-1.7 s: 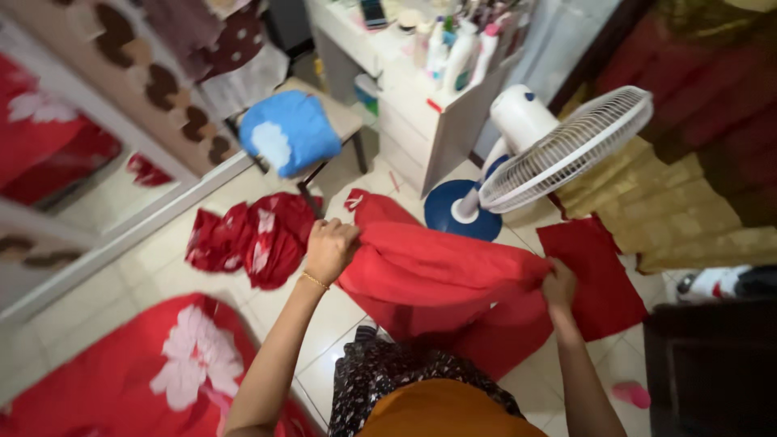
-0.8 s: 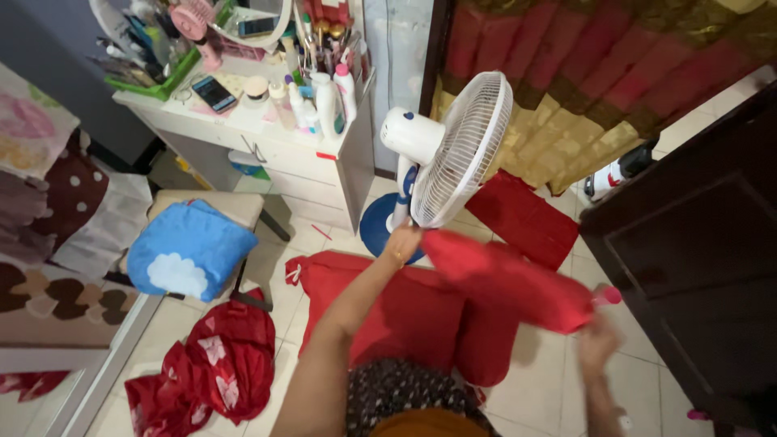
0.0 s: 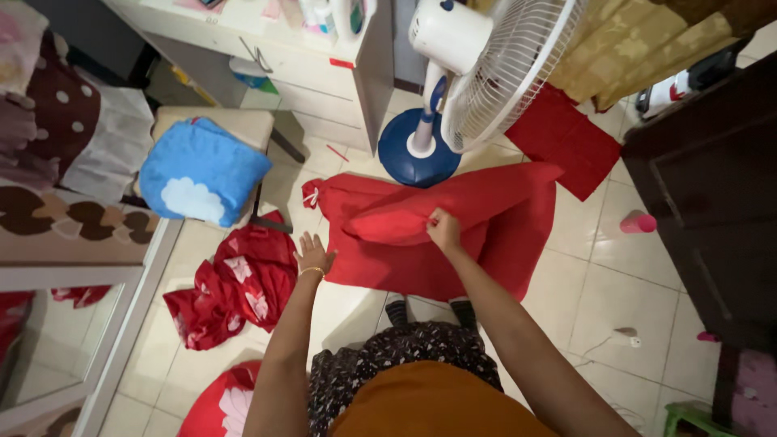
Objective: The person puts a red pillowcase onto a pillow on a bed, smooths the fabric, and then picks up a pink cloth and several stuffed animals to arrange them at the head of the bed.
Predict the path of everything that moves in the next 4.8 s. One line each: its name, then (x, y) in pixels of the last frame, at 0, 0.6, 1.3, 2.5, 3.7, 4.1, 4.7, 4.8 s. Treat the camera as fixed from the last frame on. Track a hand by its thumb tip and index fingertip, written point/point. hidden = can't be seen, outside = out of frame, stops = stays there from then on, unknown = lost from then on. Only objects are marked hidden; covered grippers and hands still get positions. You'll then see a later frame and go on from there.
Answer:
pink plastic cup: (639, 223) (639, 223) (639, 223) (639, 223) (639, 223) (639, 223) (670, 199) (678, 202)
left hand: (342, 249)/(316, 228) (364, 262)/(339, 246) (408, 310)/(377, 301) (640, 322)/(621, 291) (665, 215)/(658, 195) (606, 211)/(601, 195) (650, 215)/(639, 195) (670, 222)/(657, 197)
right hand: (427, 220)/(431, 218) (442, 233)/(441, 230) (458, 258)/(453, 253) (740, 339)/(746, 321) (690, 231)/(699, 227) (650, 224)/(652, 229) (685, 198)/(680, 200) (694, 199)/(691, 202)

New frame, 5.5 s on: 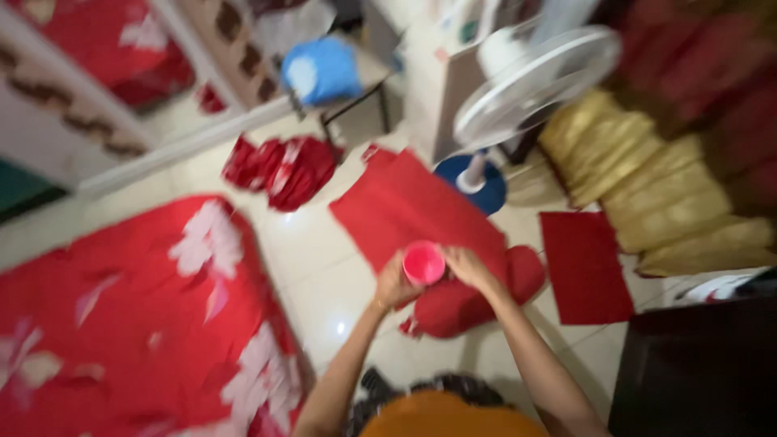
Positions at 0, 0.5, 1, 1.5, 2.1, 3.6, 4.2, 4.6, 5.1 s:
pink plastic cup: (422, 263) (280, 220) (256, 109) (318, 32) outside outside hidden hidden hidden
left hand: (429, 281)/(416, 250) (300, 240)/(281, 215) (273, 136)/(262, 106) (330, 64)/(325, 47) outside (251, 65)/(239, 58) (153, 216)/(138, 223) (168, 366)/(161, 380) outside
right hand: (439, 246)/(441, 260) (333, 218)/(339, 212) (324, 128)/(331, 120) (363, 76)/(374, 67) (399, 16)/(410, 6) (301, 62)/(303, 45) (178, 171)/(153, 161) (174, 295)/(137, 301) (177, 365)/(139, 384)

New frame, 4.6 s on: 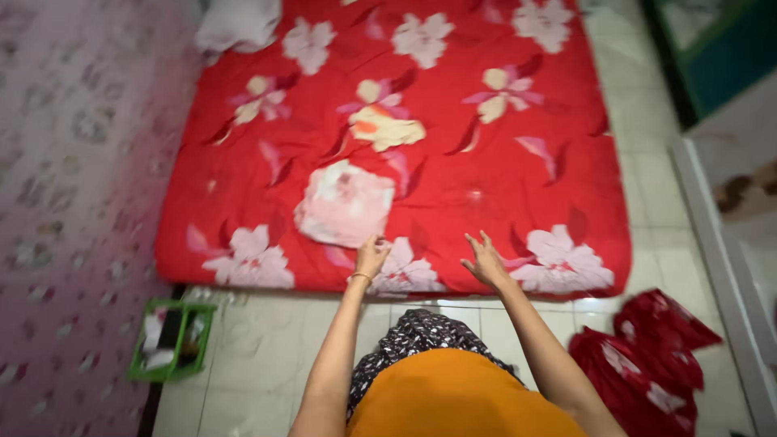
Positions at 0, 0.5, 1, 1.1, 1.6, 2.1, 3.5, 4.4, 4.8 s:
white pillow: (240, 22) (240, 22) (240, 22) (240, 22) (240, 22) (240, 22) (240, 22) (240, 22) (251, 10)
left hand: (393, 244)/(386, 234) (327, 243)/(320, 239) (308, 203)/(300, 197) (307, 192)/(299, 185) (251, 177)/(244, 175) (141, 173)/(135, 172) outside outside (214, 7)/(212, 6)
right hand: (459, 261)/(466, 230) (396, 245)/(394, 215) (367, 196)/(366, 169) (361, 192)/(360, 165) (307, 178)/(304, 152) (229, 157)/(224, 129) (225, 4)/outside (248, 7)/outside (252, 19)/(265, 24)

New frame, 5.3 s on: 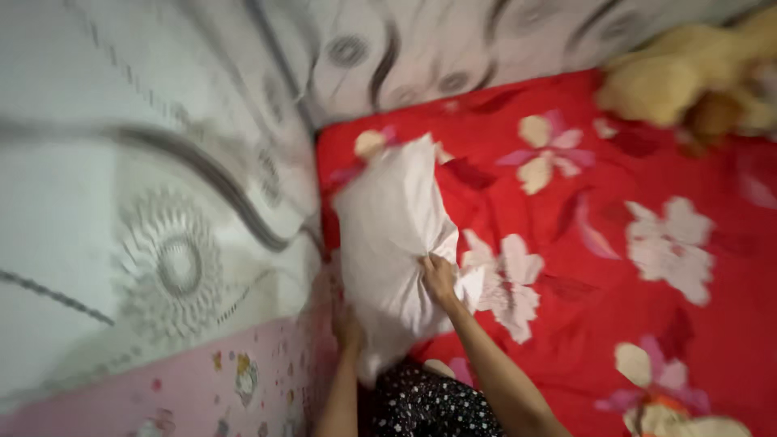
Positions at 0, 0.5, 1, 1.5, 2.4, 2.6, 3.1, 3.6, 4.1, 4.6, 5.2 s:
white pillow: (395, 249) (545, 316) outside outside outside stops
cream and orange cloth: (680, 420) (680, 420) (680, 420) (680, 420) (680, 420) (680, 420) (680, 420) (679, 428) outside outside outside
left hand: (375, 314)/(366, 315) (491, 288)/(479, 296) (719, 431)/(661, 412) outside outside outside outside (658, 427)/(658, 402) outside outside outside
right hand: (420, 259)/(417, 265) (643, 362)/(622, 370) outside outside outside outside outside outside outside outside outside

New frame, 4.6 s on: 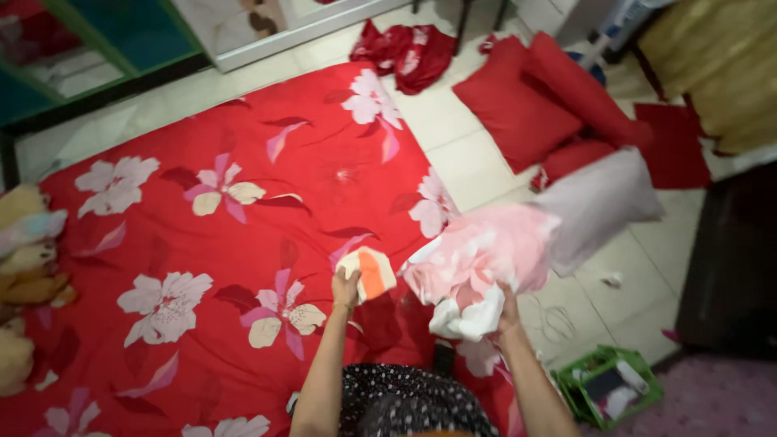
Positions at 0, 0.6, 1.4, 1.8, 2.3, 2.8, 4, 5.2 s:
pink and white cloth bundle: (480, 265) (608, 209) (555, 79) (553, 30) outside outside outside outside
cream and orange cloth: (369, 273) (430, 210) (414, 95) (398, 67) (432, 36) outside outside outside
left hand: (361, 265)/(354, 263) (418, 207)/(416, 208) (400, 88)/(398, 86) (395, 63)/(390, 70) (419, 30)/(415, 30) outside outside outside
right hand: (497, 274)/(475, 269) (604, 238)/(586, 227) (558, 85)/(543, 84) (555, 36)/(540, 37) outside outside outside outside

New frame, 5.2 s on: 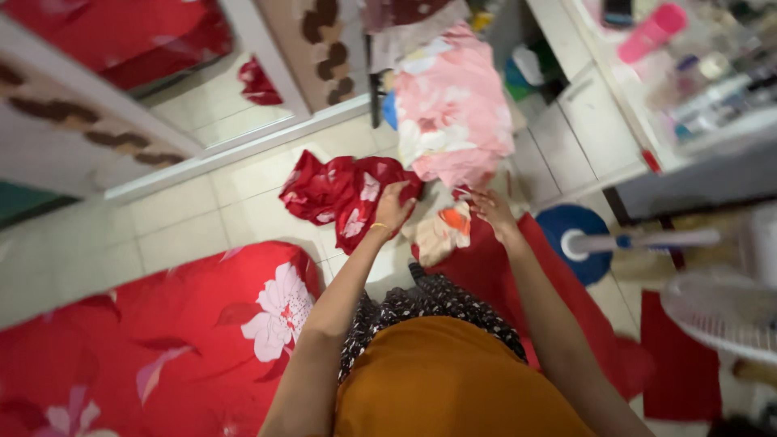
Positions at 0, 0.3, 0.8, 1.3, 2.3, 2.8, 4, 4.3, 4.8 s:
left hand: (413, 202)/(408, 182) (340, 210)/(326, 197) (248, 295)/(231, 300) (144, 292)/(135, 300) outside outside outside outside outside
right hand: (474, 197)/(472, 187) (402, 188)/(399, 174) (297, 222)/(281, 212) (179, 215)/(156, 209) outside outside outside outside outside

